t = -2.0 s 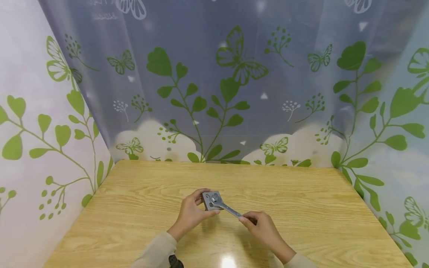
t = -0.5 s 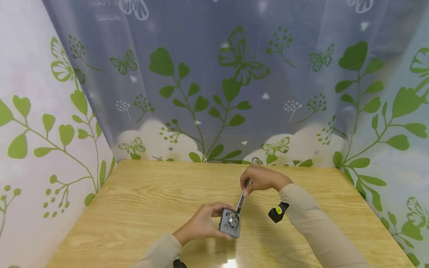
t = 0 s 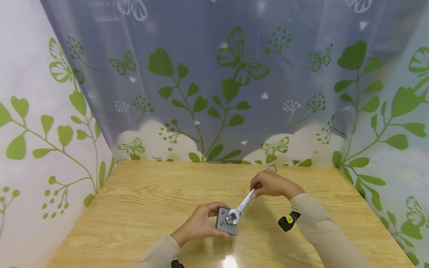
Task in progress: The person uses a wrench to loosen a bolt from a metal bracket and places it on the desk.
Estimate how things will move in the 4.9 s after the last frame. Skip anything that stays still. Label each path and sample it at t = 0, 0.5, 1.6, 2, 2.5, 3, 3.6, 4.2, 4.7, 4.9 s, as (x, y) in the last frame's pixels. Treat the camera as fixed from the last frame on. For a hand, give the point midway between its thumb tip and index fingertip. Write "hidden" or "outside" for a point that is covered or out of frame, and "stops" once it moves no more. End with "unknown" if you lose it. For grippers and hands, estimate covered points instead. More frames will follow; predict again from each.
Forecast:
silver combination wrench: (253, 192) (264, 201) (247, 215) (246, 216) (252, 208) (249, 199) (243, 191) (247, 192) (264, 194) (266, 200)
square gray metal bracket: (227, 220) (219, 205) (213, 201) (213, 201) (220, 207) (223, 218) (229, 226) (231, 231) (223, 212) (219, 205)
silver hex bolt: (230, 219) (221, 201) (216, 198) (215, 198) (222, 205) (227, 217) (233, 223) (234, 230) (226, 209) (221, 202)
left hand: (229, 217) (221, 200) (216, 196) (216, 197) (222, 203) (226, 214) (231, 221) (232, 225) (224, 207) (222, 201)
right hand: (250, 193) (256, 198) (240, 212) (238, 212) (244, 205) (243, 199) (239, 193) (243, 194) (255, 194) (257, 198)

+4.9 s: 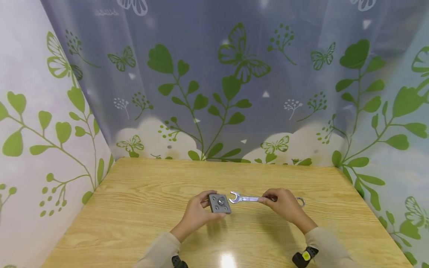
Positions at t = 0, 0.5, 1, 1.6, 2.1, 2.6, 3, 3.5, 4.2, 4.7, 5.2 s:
silver combination wrench: (266, 199) (254, 214) (249, 215) (244, 219) (245, 220) (254, 209) (253, 200) (246, 197) (257, 194) (268, 201) (278, 210)
square gray metal bracket: (219, 204) (217, 200) (216, 199) (216, 196) (217, 198) (223, 206) (224, 213) (230, 226) (225, 220) (222, 213) (222, 213)
silver hex bolt: (221, 201) (220, 197) (219, 194) (218, 193) (219, 195) (226, 204) (227, 211) (232, 224) (228, 217) (224, 210) (225, 211)
left hand: (221, 199) (219, 196) (219, 194) (218, 192) (220, 194) (224, 201) (226, 209) (231, 221) (226, 215) (223, 207) (224, 208)
right hand: (257, 197) (246, 210) (241, 210) (238, 212) (238, 212) (245, 205) (245, 199) (241, 198) (250, 194) (265, 197) (272, 205)

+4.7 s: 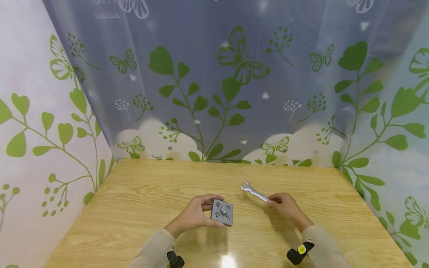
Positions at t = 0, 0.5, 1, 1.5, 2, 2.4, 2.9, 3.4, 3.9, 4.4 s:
silver combination wrench: (268, 201) (278, 210) (287, 207) stops
silver hex bolt: (225, 211) (225, 211) (225, 211) (227, 210) (226, 206) (228, 206) stops
right hand: (265, 197) (272, 206) (283, 203) (283, 205) (268, 198) (234, 199) (225, 203) (226, 204) (227, 200) (226, 200)

